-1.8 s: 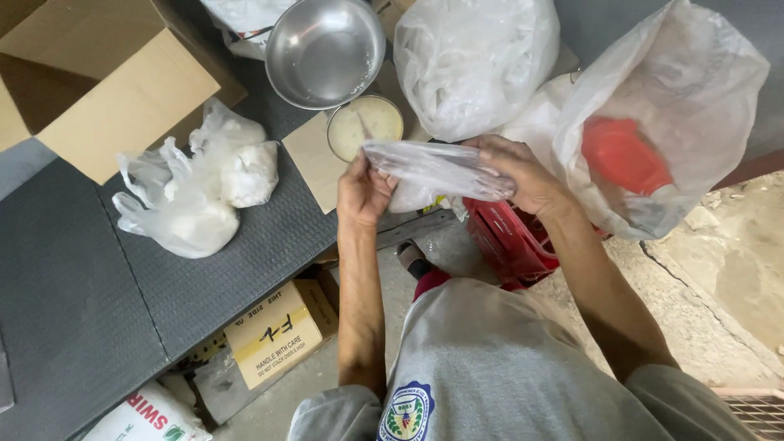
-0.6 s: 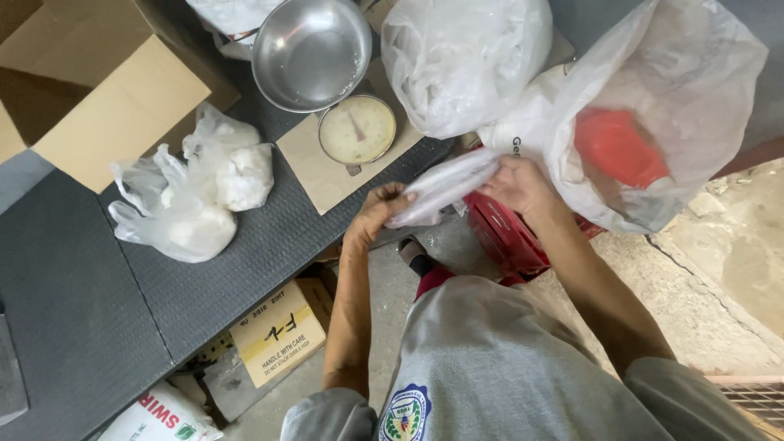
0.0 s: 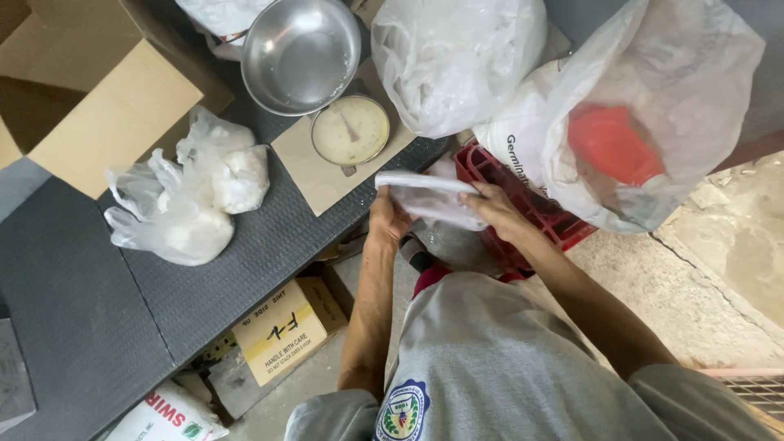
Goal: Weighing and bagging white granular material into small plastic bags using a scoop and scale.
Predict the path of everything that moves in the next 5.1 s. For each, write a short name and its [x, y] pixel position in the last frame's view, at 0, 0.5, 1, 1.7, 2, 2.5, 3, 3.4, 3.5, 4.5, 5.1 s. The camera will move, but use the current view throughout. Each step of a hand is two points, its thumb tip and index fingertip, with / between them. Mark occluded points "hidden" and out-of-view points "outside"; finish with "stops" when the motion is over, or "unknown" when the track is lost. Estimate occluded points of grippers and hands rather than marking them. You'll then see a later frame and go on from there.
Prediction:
small clear plastic bag: [431, 200] [446, 192] [435, 197] [425, 200] [438, 192] [429, 194] [491, 199] [501, 221] [503, 221] [497, 208] [521, 219]
red plastic scoop: [615, 145] [615, 145] [615, 145] [615, 145] [615, 145] [615, 145] [591, 149] [624, 146] [641, 142] [623, 129] [631, 142]
large white sack of granular material: [643, 123] [643, 123] [643, 123] [643, 123] [643, 123] [643, 123] [639, 120] [622, 122] [625, 117] [602, 105] [665, 125]
left hand: [386, 183]/[406, 183] [406, 196]/[407, 195] [395, 184]/[400, 183] [378, 184]/[383, 178] [410, 203]/[408, 189] [393, 185]/[388, 176] [523, 156]/[513, 140] [538, 168]/[528, 127] [532, 167]/[527, 129] [529, 134]/[529, 113] [537, 132]/[523, 116]
right hand: [463, 197]/[459, 195] [493, 164]/[480, 165] [475, 172]/[464, 174] [465, 215]/[451, 189] [471, 201]/[471, 160] [483, 204]/[474, 188] [596, 174]/[615, 134] [626, 173]/[658, 144] [648, 172]/[677, 148] [623, 153]/[641, 128] [629, 159]/[638, 137]

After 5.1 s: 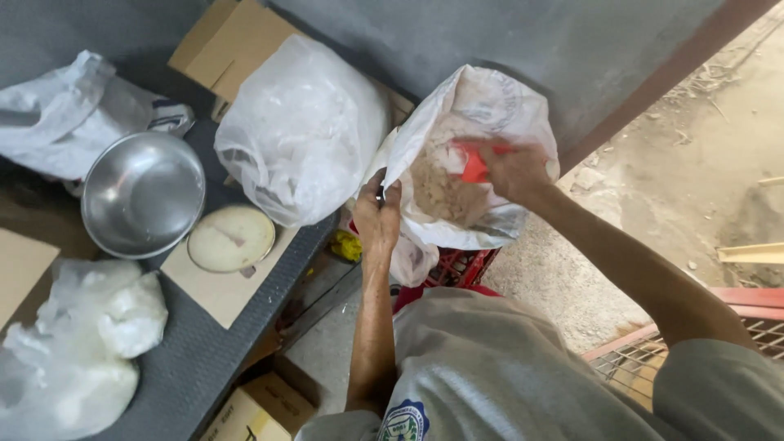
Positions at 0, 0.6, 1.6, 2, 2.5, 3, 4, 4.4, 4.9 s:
small clear plastic bag: [413, 258] [428, 265] [431, 262] [425, 262] [376, 219] [418, 202] [365, 125] [434, 93] [538, 73]
red plastic scoop: [479, 160] [462, 184] [438, 181] [454, 177] [483, 166] [444, 141] [516, 140] [570, 113] [552, 135]
large white sack of granular material: [469, 159] [487, 160] [479, 159] [488, 157] [483, 162] [471, 159] [529, 153] stops
left hand: [393, 182]/[381, 170] [407, 205]/[391, 184] [415, 208]/[399, 182] [408, 209]/[394, 183] [406, 200]/[392, 166] [386, 193]/[381, 157] [314, 63]/[302, 67] [422, 11]/[410, 10] [547, 70]/[541, 59]
right hand: [489, 170]/[488, 151] [480, 186]/[474, 166] [444, 193]/[445, 163] [464, 191]/[471, 153] [491, 181]/[510, 149] [457, 153]/[470, 118] [535, 161]/[561, 123] [599, 133]/[628, 84] [560, 137]/[588, 105]

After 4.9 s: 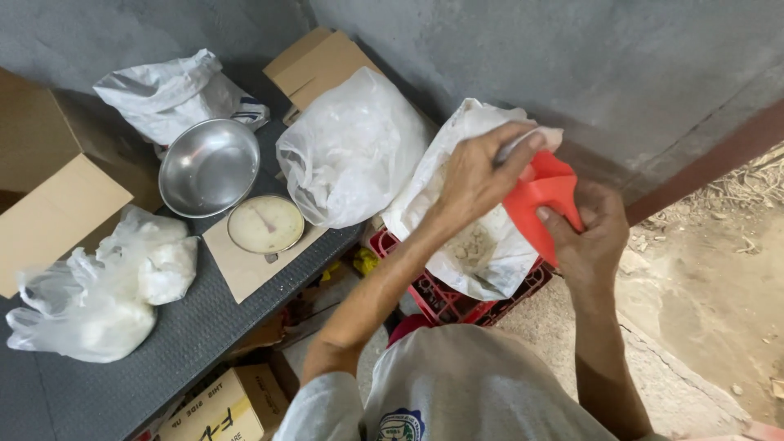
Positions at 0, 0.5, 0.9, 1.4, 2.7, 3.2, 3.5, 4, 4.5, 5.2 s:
small clear plastic bag: [529, 145] [467, 182] [430, 199] [426, 198] [426, 201] [426, 201] [424, 197] [423, 197] [429, 194] [439, 190]
red plastic scoop: [543, 202] [517, 195] [478, 195] [481, 196] [496, 208] [486, 202] [479, 215] [489, 202] [517, 193] [471, 236]
left hand: [535, 144]/[537, 133] [433, 159]/[449, 160] [399, 178]/[416, 173] [401, 177]/[419, 171] [399, 179]/[415, 174] [397, 173]/[409, 169] [393, 173]/[405, 170] [394, 175]/[402, 176] [392, 172]/[405, 169] [404, 153]/[424, 151]
right hand: [544, 205]/[575, 183] [523, 206]/[529, 181] [484, 189]/[457, 181] [489, 204]/[464, 192] [517, 228]/[524, 196] [495, 227]/[492, 226] [494, 224]/[492, 227] [515, 212]/[516, 201] [539, 203]/[550, 191] [486, 198]/[476, 193]

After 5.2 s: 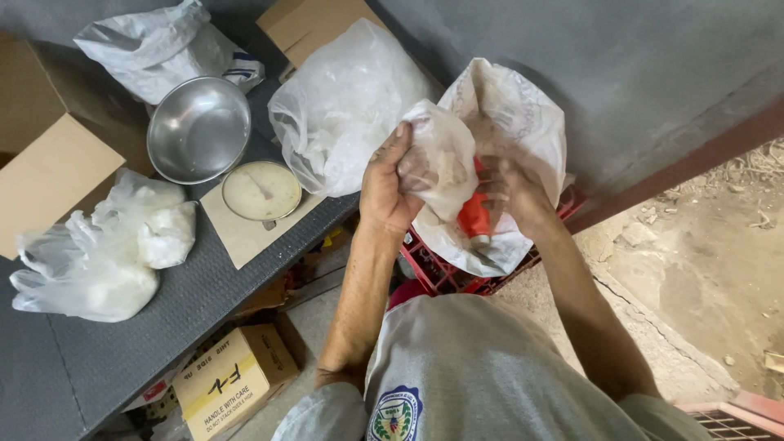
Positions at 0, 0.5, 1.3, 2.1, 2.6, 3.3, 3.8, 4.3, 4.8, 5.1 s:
small clear plastic bag: [439, 159] [444, 150] [138, 163] [169, 167] [191, 159] [188, 170] [191, 162] [207, 171] [194, 170] [180, 164]
red plastic scoop: [474, 208] [462, 229] stops
left hand: [402, 117]/[425, 116] [379, 144]/[389, 149] [12, 185]/[35, 188] [125, 186]/[127, 177] [140, 175]/[152, 166] [94, 176]/[112, 169] [144, 190]/[143, 186] [134, 185]/[149, 188] [134, 187]/[129, 174] [160, 176]/[133, 137]
right hand: [492, 169]/[482, 163] [488, 124]/[481, 121] [163, 106]/[158, 102] [162, 143]/[182, 140] [183, 126]/[178, 121] [196, 129]/[200, 137] [174, 102]/[173, 111] [228, 120]/[224, 122] [215, 129]/[206, 118] [189, 188]/[170, 170]

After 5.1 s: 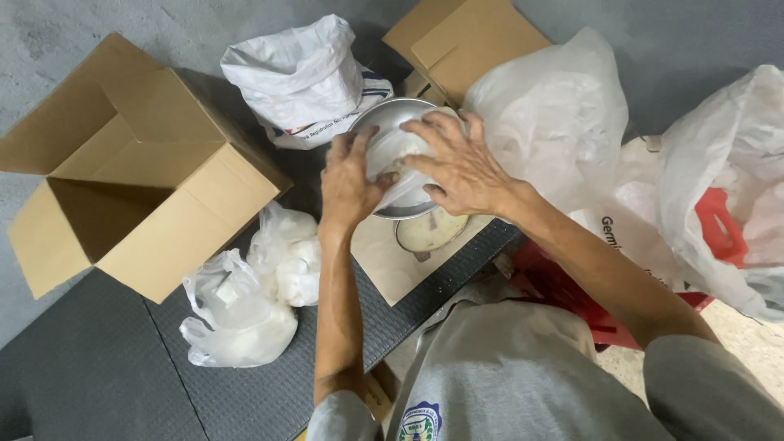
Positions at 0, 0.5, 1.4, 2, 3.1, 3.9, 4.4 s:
red plastic scoop: [722, 227] [722, 227] [722, 227] [714, 177] outside [684, 214] [659, 222]
large white sack of granular material: [708, 202] [708, 202] [708, 202] [705, 177] [763, 205] [767, 202] [773, 199]
left hand: [388, 172]/[367, 127] [379, 168]/[372, 127] [555, 182]/[581, 162] [656, 212]/[620, 182] [687, 235]/[665, 202] [690, 233]/[656, 199] [696, 232]/[665, 199]
right hand: [431, 185]/[413, 164] [432, 186]/[419, 172] [727, 166]/[728, 160] [718, 182]/[742, 166] outside/[764, 179] [707, 210]/[692, 209] [662, 230]/[669, 219]

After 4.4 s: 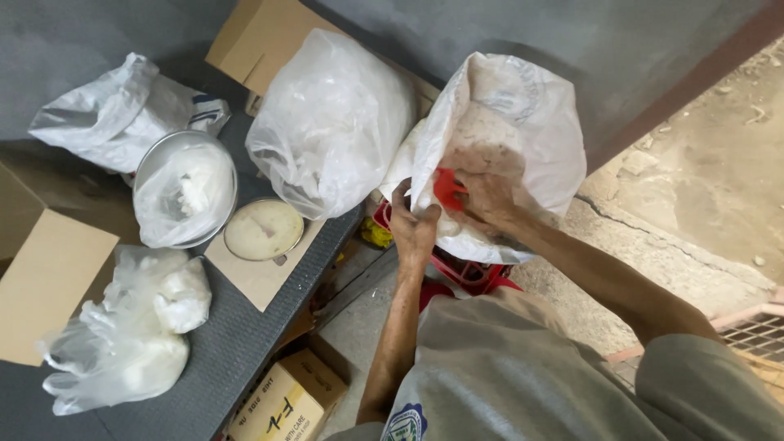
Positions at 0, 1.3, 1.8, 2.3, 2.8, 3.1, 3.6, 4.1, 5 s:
small clear plastic bag: [185, 194] [185, 194] [185, 194] [185, 194] [185, 194] [185, 194] [185, 194] [196, 218] [205, 225]
red plastic scoop: [448, 189] [493, 170] [501, 163] [505, 149] [516, 134] [445, 174] [250, 230] [185, 249] [129, 243]
large white sack of granular material: [494, 157] [503, 142] [497, 143] [489, 128] [480, 176] stops
left hand: [434, 203]/[413, 177] [416, 150]/[425, 118] [420, 160]/[417, 120] [425, 170]/[431, 148] [382, 188]/[374, 172] [322, 216]/[316, 202] [134, 265]/[105, 263] [154, 243]/[141, 238] [146, 240]/[141, 219]
right hand: [453, 195]/[457, 183] [513, 182]/[524, 170] [523, 176]/[534, 166] [533, 161]/[548, 157] [567, 152]/[580, 149] [502, 179]/[514, 174] [302, 220]/[308, 209] [225, 237]/[226, 220] [137, 213]/[151, 212]

